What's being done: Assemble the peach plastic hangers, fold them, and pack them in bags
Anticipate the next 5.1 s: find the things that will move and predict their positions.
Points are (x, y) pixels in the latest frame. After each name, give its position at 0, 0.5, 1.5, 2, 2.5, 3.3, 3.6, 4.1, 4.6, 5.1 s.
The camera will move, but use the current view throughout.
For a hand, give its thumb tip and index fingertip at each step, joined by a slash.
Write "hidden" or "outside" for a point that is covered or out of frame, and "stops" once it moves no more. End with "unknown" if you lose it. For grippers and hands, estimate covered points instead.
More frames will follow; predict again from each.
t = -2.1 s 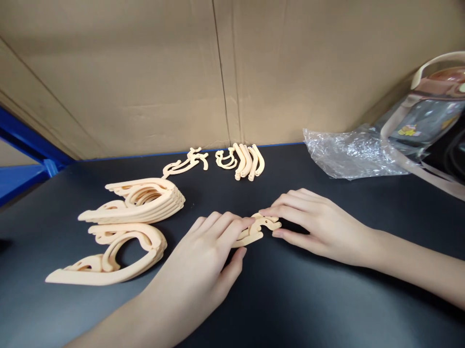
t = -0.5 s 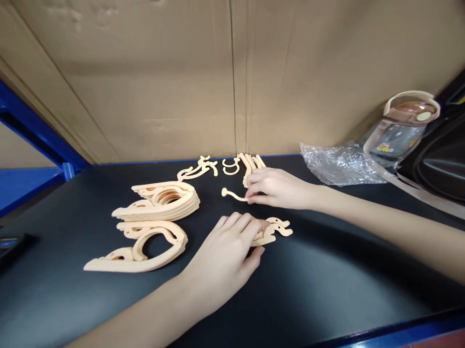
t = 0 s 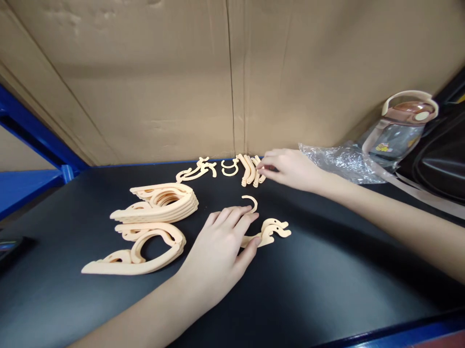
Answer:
peach hanger hook: (251, 202) (252, 201) (272, 246) (272, 246) (272, 246) (272, 246) (272, 246) (272, 246) (272, 246) (267, 244)
peach curved hanger arm: (257, 171) (272, 173) (274, 213) (270, 212) (270, 212) (261, 206) stops
peach curved hanger arm: (262, 170) (276, 171) (260, 201) (281, 180) (265, 204) (260, 199) stops
left hand: (254, 233)/(259, 216) (257, 232)/(258, 213) (257, 232)/(265, 231) (240, 212)/(246, 208) (237, 220)/(246, 195) (233, 211)/(241, 205) (233, 210)/(239, 204) (231, 211)/(239, 203) (248, 236)/(256, 227) (244, 230)/(244, 240)
right hand: (259, 172)/(258, 175) (264, 168)/(265, 162) (258, 208)/(250, 201) (278, 184)/(279, 181) (278, 207)/(271, 205) (278, 211)/(272, 208) (277, 211)/(271, 208) (278, 212)/(271, 208) (284, 204)/(275, 204) (284, 205)/(275, 209)

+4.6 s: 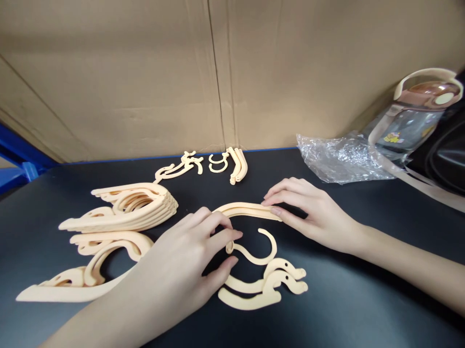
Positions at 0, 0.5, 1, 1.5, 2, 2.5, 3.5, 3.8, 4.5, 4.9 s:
peach hanger hook: (260, 260) (254, 259) (256, 236) (272, 212) (281, 198) (291, 184) (282, 198) (277, 197) (268, 213) (269, 215)
peach curved hanger arm: (246, 213) (246, 213) (246, 213) (246, 213) (247, 215) (261, 224) (240, 268) (235, 271) (230, 265) (230, 264)
left hand: (231, 249)/(242, 237) (226, 242)/(227, 253) (221, 241)/(228, 243) (237, 239)/(234, 240) (220, 225)/(211, 227) (220, 202)/(215, 210) (250, 254)/(269, 253) (247, 275)/(270, 249) (245, 264)/(261, 262) (241, 271)/(265, 264)
right hand: (276, 209)/(265, 209) (275, 211)/(265, 215) (273, 224)/(273, 230) (272, 214)/(271, 233) (284, 190)/(281, 210) (294, 172)/(292, 192) (275, 209)/(266, 208) (276, 205)/(263, 179) (269, 220)/(253, 195) (267, 226)/(250, 201)

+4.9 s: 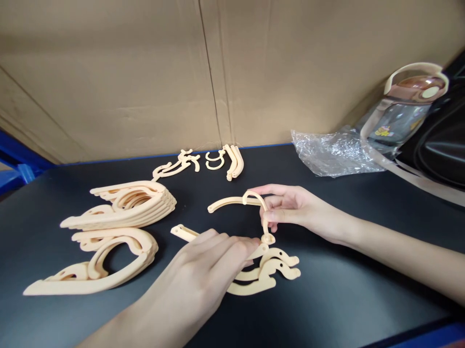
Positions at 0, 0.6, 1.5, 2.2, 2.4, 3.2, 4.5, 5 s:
peach hanger hook: (263, 208) (265, 208) (226, 190) (217, 190) (219, 191) (222, 190) (229, 196) (230, 196)
peach curved hanger arm: (227, 254) (225, 254) (209, 237) (196, 261) (203, 258) (201, 258) (198, 266) (198, 268)
peach curved hanger arm: (235, 200) (235, 200) (245, 200) (260, 226) (261, 223) (253, 225) stops
left hand: (237, 260)/(260, 253) (240, 260)/(260, 244) (227, 209)/(229, 214) (230, 216)/(228, 212) (235, 220)/(230, 217) (234, 217)/(234, 213) (234, 218)/(245, 228) (237, 220)/(244, 225)
right hand: (261, 218)/(245, 196) (262, 219)/(248, 194) (264, 201)/(258, 192) (274, 194)/(266, 196) (277, 188)/(266, 192) (260, 228)/(253, 223) (264, 222)/(251, 215) (264, 224)/(252, 216)

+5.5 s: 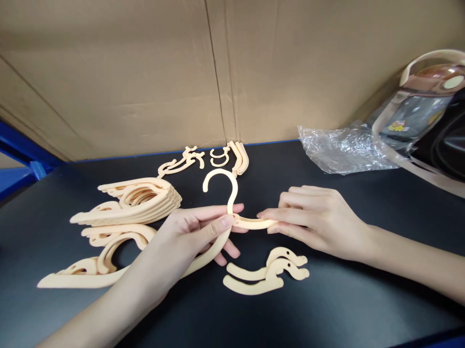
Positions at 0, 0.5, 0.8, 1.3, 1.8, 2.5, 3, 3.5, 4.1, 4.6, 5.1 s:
peach hanger hook: (232, 186) (233, 191) (247, 200) (251, 194) (266, 193) (264, 204) stops
peach curved hanger arm: (205, 259) (208, 257) (224, 256) (237, 250) (266, 227) (269, 225) (260, 226) (260, 226) (260, 226) (267, 225) (271, 227)
peach curved hanger arm: (262, 224) (265, 228) (272, 213) (264, 189) (266, 178) (260, 196) stops
peach notched hanger end piece: (269, 283) (269, 283) (269, 283) (269, 283) (269, 283) (269, 283) (274, 284) (242, 239) (241, 241) (238, 237) (232, 235)
left hand: (242, 219)/(249, 218) (245, 228)/(249, 233) (250, 236)/(251, 260) (252, 250)/(259, 236) (238, 234)/(248, 230) (235, 230)/(240, 234) (269, 297)/(279, 270) (233, 230)/(247, 234) (247, 241)/(247, 242) (239, 240)/(236, 258) (233, 238)/(225, 256)
right hand: (271, 227)/(260, 218) (273, 230)/(264, 229) (273, 223)/(266, 202) (267, 239)/(253, 223) (286, 198)/(275, 199) (280, 196)/(273, 202) (273, 232)/(268, 230) (274, 240)/(265, 230) (270, 237)/(267, 234) (269, 233)/(262, 226) (273, 243)/(260, 232)

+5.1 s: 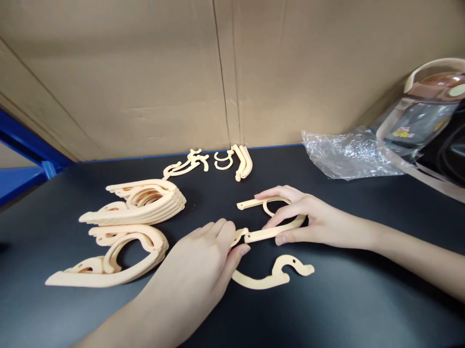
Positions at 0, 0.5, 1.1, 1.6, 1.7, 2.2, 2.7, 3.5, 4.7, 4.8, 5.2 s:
peach hanger hook: (267, 209) (264, 211) (264, 215) (264, 216) (265, 217) (264, 217) (265, 217) (268, 213) (257, 206) (258, 206) (244, 207)
peach curved hanger arm: (275, 231) (273, 233) (274, 235) (274, 237) (275, 239) (275, 238) (275, 236) (278, 242) (259, 231) (259, 231) (263, 226)
peach curved hanger arm: (263, 200) (261, 203) (261, 208) (261, 210) (261, 210) (261, 210) (261, 210) (256, 199) (255, 204) (255, 204) (254, 195)
peach notched hanger end piece: (236, 238) (233, 236) (237, 243) (240, 247) (241, 250) (239, 253) (236, 252) (256, 222) (239, 226) (240, 224) (242, 215)
left hand: (236, 241)/(228, 259) (243, 244)/(223, 259) (252, 244)/(224, 260) (253, 252)/(227, 263) (253, 254)/(227, 265) (253, 251)/(230, 266) (247, 246)/(231, 263) (229, 240)/(256, 244) (241, 240)/(254, 234) (241, 237)/(252, 233) (234, 228)/(243, 228)
right hand: (277, 247)/(264, 236) (277, 249)/(260, 232) (277, 251)/(261, 235) (278, 253)/(263, 239) (278, 253)/(264, 241) (279, 253)/(265, 241) (279, 252)/(263, 234) (276, 260)/(253, 203) (273, 228)/(258, 196) (273, 227)/(259, 196) (277, 226)/(263, 192)

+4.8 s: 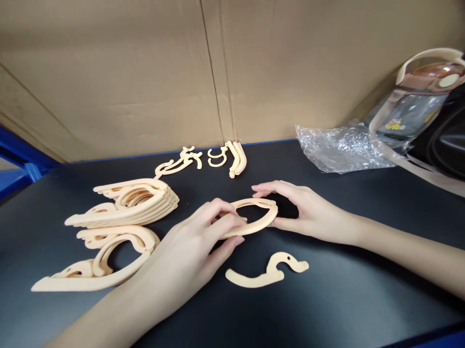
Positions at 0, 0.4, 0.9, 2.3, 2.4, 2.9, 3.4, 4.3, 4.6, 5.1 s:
peach hanger hook: (251, 203) (237, 205) (246, 208) (238, 216) (238, 217) (235, 208) (229, 209) (213, 216) stops
peach curved hanger arm: (253, 227) (256, 223) (230, 227) (224, 199) (225, 197) (217, 199) (211, 198) (192, 210) stops
peach curved hanger arm: (248, 201) (247, 192) (257, 210) (237, 247) (243, 247) (253, 237) (237, 240) (232, 247) (234, 251) (231, 244)
peach notched hanger end piece: (233, 221) (235, 212) (238, 201) (236, 193) (237, 193) (233, 194) (230, 194) (213, 199) stops
peach notched hanger end piece: (269, 276) (269, 276) (269, 276) (269, 276) (268, 277) (308, 254) (305, 242) (278, 224) (281, 220) (277, 231)
left hand: (234, 234)/(245, 230) (227, 226)/(236, 225) (224, 224)/(236, 215) (194, 226)/(225, 202) (206, 223)/(230, 202) (241, 238)/(247, 239) (217, 220)/(205, 237) (242, 249)/(245, 256) (246, 254)/(246, 258) (244, 246)/(245, 249)
right hand: (266, 223)/(252, 192) (270, 222)/(255, 188) (275, 235)/(257, 240) (264, 263)/(262, 253) (270, 268)/(283, 262) (300, 239)/(306, 257) (290, 221)/(292, 222) (276, 233)/(280, 235) (280, 227)/(286, 230) (272, 236)/(274, 238)

